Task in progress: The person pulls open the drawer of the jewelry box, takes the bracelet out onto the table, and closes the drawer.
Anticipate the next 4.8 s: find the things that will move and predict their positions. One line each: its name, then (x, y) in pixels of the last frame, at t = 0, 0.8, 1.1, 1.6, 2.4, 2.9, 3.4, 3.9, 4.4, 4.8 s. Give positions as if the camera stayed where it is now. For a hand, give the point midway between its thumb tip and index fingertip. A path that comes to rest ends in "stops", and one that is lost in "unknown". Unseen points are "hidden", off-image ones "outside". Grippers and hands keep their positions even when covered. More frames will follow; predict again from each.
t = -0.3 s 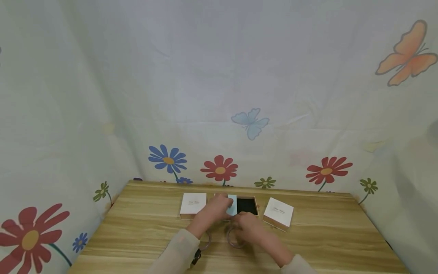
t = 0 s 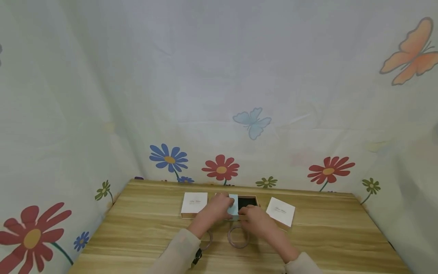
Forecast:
right hand: (235, 216) (253, 205) (255, 203) (256, 207) (256, 206) (255, 207) (254, 207) (246, 208) stops

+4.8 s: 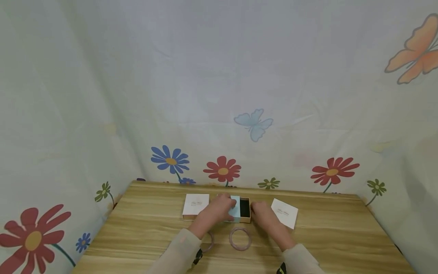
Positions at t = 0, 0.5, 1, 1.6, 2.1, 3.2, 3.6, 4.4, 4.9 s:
right hand: (247, 209) (245, 208) (238, 208) (236, 208) (234, 207) (236, 214) (238, 218) (240, 224) (242, 228)

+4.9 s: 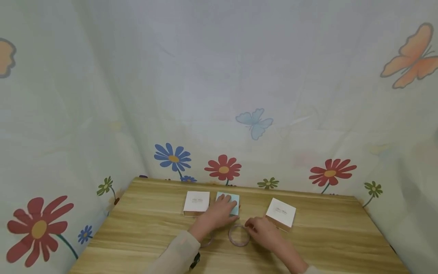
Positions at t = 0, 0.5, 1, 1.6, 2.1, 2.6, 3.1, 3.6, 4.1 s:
left hand: (233, 209) (233, 209) (226, 211) (224, 209) (223, 207) (224, 208) (224, 207) stops

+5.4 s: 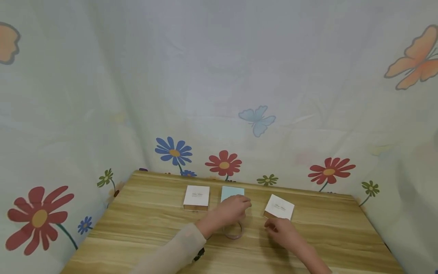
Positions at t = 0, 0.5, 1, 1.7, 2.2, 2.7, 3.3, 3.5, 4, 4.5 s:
white jewelry box: (279, 209) (279, 209) (280, 209) (277, 209) (275, 208) (275, 207) (275, 208) (273, 208) (269, 207) (267, 207)
left hand: (242, 206) (258, 210) (265, 215) (264, 218) (264, 218) (264, 214) (263, 211) (264, 215) (268, 213) (270, 210)
right hand: (261, 226) (266, 227) (272, 228) (275, 227) (275, 227) (273, 226) (277, 225) stops

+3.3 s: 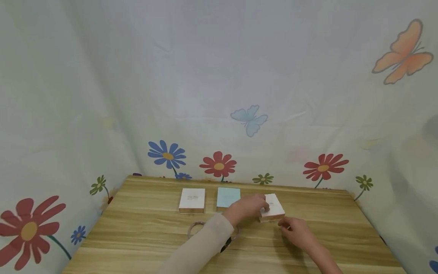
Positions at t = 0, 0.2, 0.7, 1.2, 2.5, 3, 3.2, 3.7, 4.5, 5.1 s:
white jewelry box: (271, 207) (269, 207) (265, 206) (264, 206) stops
right hand: (273, 224) (273, 224) (273, 224) (274, 224) (275, 216) (274, 208) (273, 205) (269, 203) stops

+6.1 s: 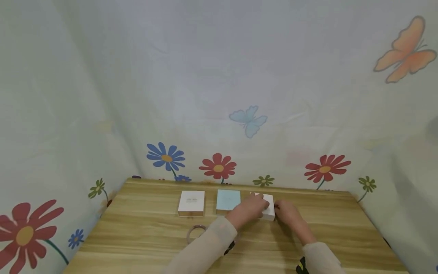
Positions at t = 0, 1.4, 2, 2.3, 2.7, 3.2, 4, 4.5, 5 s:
right hand: (268, 206) (271, 208) (273, 208) (273, 208) (275, 209) (277, 209) (286, 209) stops

